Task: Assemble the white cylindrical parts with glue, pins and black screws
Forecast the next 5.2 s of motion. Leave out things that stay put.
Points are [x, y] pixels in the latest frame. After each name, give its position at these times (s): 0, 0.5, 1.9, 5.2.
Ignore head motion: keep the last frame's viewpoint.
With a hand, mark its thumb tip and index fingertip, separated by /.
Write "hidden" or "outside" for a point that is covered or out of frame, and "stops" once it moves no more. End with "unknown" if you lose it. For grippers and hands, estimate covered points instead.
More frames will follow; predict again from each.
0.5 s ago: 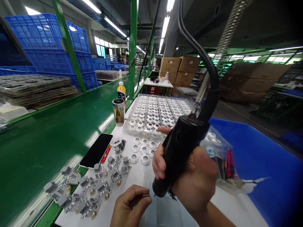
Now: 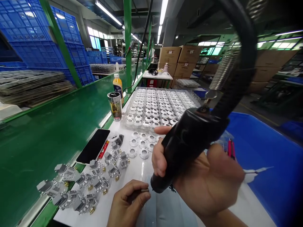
black electric screwdriver: hidden [188, 148] [178, 153] [206, 148]
left hand: [149, 192]/[150, 189] [150, 191]/[151, 190] [151, 194]/[153, 197] [167, 189]/[171, 187]
right hand: [224, 133]/[157, 130] [233, 137]/[162, 141] [204, 141]/[154, 150] [228, 136]/[182, 132]

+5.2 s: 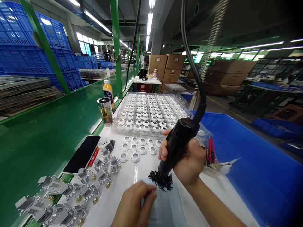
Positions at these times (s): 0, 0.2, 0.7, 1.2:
black electric screwdriver: [177, 145] [178, 146] [184, 144] [192, 145]
left hand: [156, 188]/[160, 186] [160, 176]/[163, 181] [159, 180]/[162, 176] [167, 188]/[165, 186]
right hand: [196, 134]/[164, 133] [198, 135]/[165, 134] [204, 136]/[168, 132] [222, 137]/[176, 131]

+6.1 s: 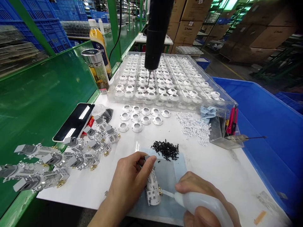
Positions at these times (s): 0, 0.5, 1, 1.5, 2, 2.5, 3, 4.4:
white glue squeeze bottle: [204, 206] [207, 207] [209, 209] [208, 219] [204, 218] [210, 217] [208, 214] [264, 144]

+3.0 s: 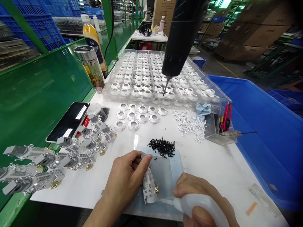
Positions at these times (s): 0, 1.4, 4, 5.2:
white glue squeeze bottle: [201, 207] [256, 139] stops
thin metal rod: [247, 132] hidden [262, 133] [218, 154]
right hand: [200, 207]/[178, 196] [225, 150]/[218, 140] [278, 129]/[271, 128] [235, 151]/[232, 150]

